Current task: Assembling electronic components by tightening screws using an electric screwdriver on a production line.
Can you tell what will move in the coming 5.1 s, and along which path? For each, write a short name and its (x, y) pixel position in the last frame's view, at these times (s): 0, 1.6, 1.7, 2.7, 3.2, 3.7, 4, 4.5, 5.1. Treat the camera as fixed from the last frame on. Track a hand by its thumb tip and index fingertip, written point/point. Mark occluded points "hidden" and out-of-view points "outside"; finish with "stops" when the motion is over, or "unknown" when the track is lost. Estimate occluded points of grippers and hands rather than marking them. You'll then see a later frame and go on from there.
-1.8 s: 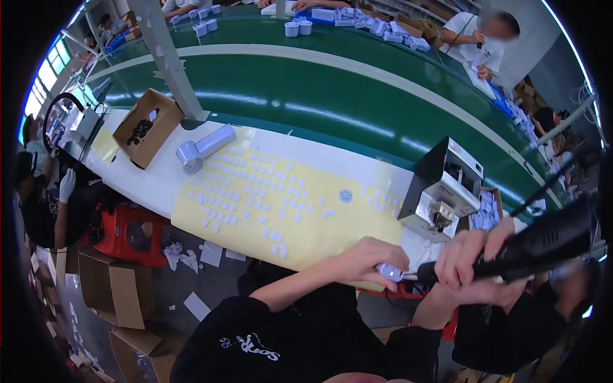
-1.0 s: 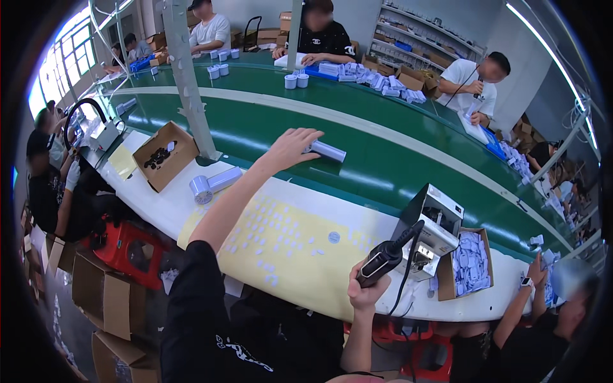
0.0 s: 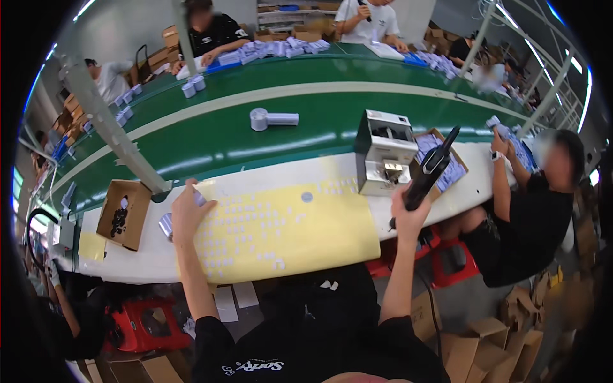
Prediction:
black electric screwdriver: (428, 175) (372, 166) (387, 161) (434, 135) (433, 131) (454, 149) (452, 148) (449, 146) (445, 145)
lavender handheld fan: (178, 215) (363, 218) (363, 218) (362, 217) (361, 215) (360, 212) (361, 211) (365, 214) (366, 215)
left hand: (210, 202)/(196, 191) (377, 237)/(367, 202) (375, 232)/(366, 199) (378, 230)/(369, 206) (347, 210)/(369, 206) (348, 209)/(369, 203) (346, 208)/(368, 201) (351, 207)/(369, 202) (357, 207)/(371, 202)
right hand: (394, 191)/(399, 192) (368, 205)/(375, 191) (378, 196)/(382, 187) (427, 137)/(416, 135) (423, 133)/(413, 134) (490, 153)/(441, 138) unknown

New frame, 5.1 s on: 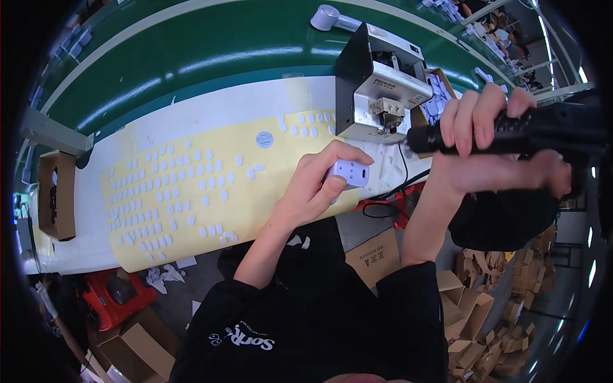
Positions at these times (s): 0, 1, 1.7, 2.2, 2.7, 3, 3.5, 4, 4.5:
black electric screwdriver: (512, 132) (457, 100) (472, 95) (506, 152) (524, 132) (505, 106) (504, 109) (512, 114) (512, 138)
lavender handheld fan: (349, 175) (351, 175) (350, 181) (352, 181) (346, 185) (341, 183) stops
left hand: (346, 180)/(359, 160) (359, 191)/(359, 160) (356, 187)/(359, 163) (358, 196)/(359, 161) (358, 196)/(357, 162) (363, 199)/(354, 162) stops
right hand: (559, 172)/(511, 104) (467, 97)/(433, 92) (477, 93)/(449, 81) (534, 185)/(491, 125) unknown

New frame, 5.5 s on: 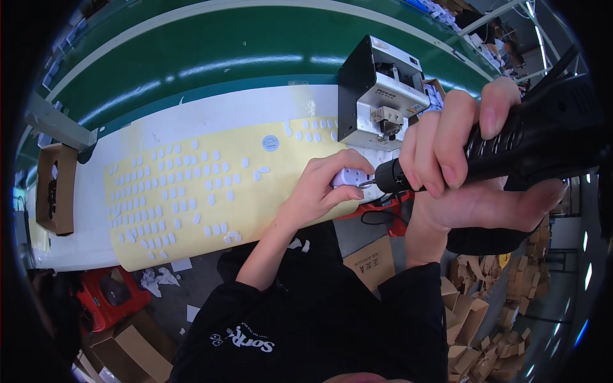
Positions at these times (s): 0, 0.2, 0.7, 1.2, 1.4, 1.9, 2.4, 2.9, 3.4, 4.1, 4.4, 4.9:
black electric screwdriver: (506, 138) (507, 138) (500, 134) (493, 139) (492, 140) (500, 152) (505, 154) (505, 166) (511, 170) (317, 130) (311, 142) (311, 145)
lavender handheld fan: (350, 178) (350, 179) (350, 178) (351, 182) (357, 184) (358, 183) (358, 186) (342, 194) (355, 187) (205, 32) (234, 42) (232, 8)
left hand: (368, 198)/(364, 171) (367, 201)/(364, 171) (368, 205)/(362, 173) (367, 210)/(363, 172) (372, 203)/(366, 159) (332, 194)/(337, 159) (319, 191)/(325, 179) (236, 165)/(232, 154) (349, 204)/(339, 155) (226, 45)/(233, 24) (256, 58)/(260, 41) (240, 56)/(249, 49)

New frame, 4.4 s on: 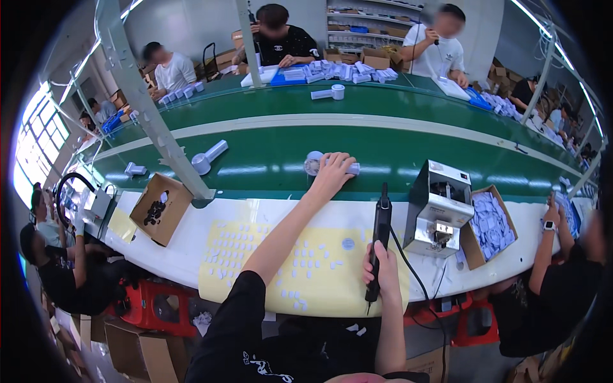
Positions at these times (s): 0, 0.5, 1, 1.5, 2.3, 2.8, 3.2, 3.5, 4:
black electric screwdriver: (379, 244) (380, 247) (392, 252) (399, 252) (390, 254) (385, 249) (477, 266) (507, 208) (495, 188)
lavender handheld fan: (330, 165) (388, 165) stops
lavender handheld fan: (209, 157) (209, 157) (209, 157) (209, 157) (209, 157) (247, 151) (289, 169) (364, 268) (371, 288)
left hand: (347, 174)/(350, 160) (335, 170)/(342, 165) (339, 171)/(344, 168) (340, 173)/(345, 172) (337, 170)/(342, 169) (259, 150)/(255, 136) (288, 156)/(280, 135) (374, 281)/(370, 237) (400, 290)/(407, 266)
right hand: (377, 242)/(367, 253) (382, 242)/(371, 252) (396, 250)/(381, 256) (407, 254)/(388, 258) (399, 252)/(382, 257) (387, 249)/(373, 253) (445, 271)/(451, 273) (490, 225)/(496, 222) (491, 216)/(500, 206)

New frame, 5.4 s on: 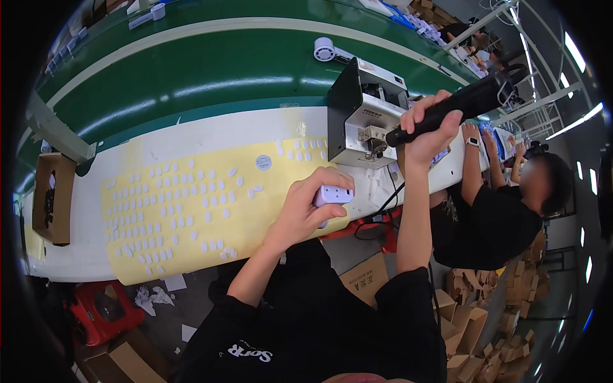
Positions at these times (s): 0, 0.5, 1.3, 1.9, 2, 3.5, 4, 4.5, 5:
black electric screwdriver: (452, 110) (460, 138) (463, 118) (437, 122) (436, 122) (447, 136) (481, 167) (458, 152) (469, 160)
left hand: (347, 207)/(345, 187) (349, 207)/(348, 188) (351, 213)/(348, 191) (352, 218)/(348, 191) (352, 219)/(348, 192) (353, 218)/(346, 192) (353, 222)/(345, 194) (354, 227)/(346, 197) (353, 233)/(348, 199)
right hand: (464, 114)/(436, 99) (495, 156)/(453, 127) (545, 165)/(430, 85) (548, 190)/(414, 99) (546, 191)/(413, 99) (474, 147)/(430, 125) (536, 237)/(477, 145) (525, 235)/(451, 131) (535, 245)/(483, 145)

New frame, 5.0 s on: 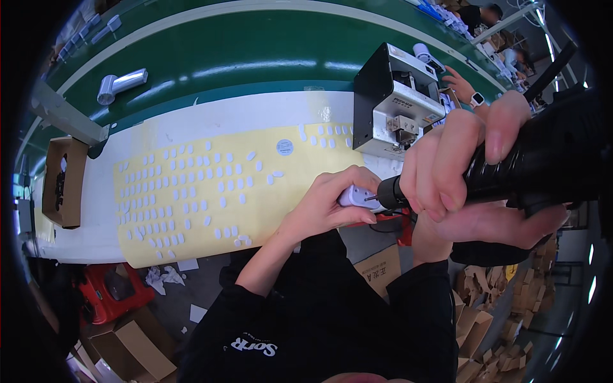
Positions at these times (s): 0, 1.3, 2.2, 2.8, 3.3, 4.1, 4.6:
black electric screwdriver: (512, 168) (437, 139) (449, 153) (499, 155) (439, 115) (458, 102) (458, 115)
lavender handheld fan: (358, 198) (341, 55) stops
lavender handheld fan: (122, 85) (122, 85) (122, 85) (183, 46) outside (332, 236) (337, 203)
left hand: (375, 229)/(372, 192) (290, 162)/(308, 124) (223, 112)/(222, 65) (185, 33)/(184, 24) (360, 214)/(359, 169) (368, 207)/(365, 180) (368, 198)/(364, 173)
right hand: (563, 269)/(529, 154) (412, 159)/(410, 151) (429, 169)/(422, 154) (471, 151)/(470, 154) (437, 132)/(448, 123) (451, 128)/(463, 123) (450, 141)/(459, 136)

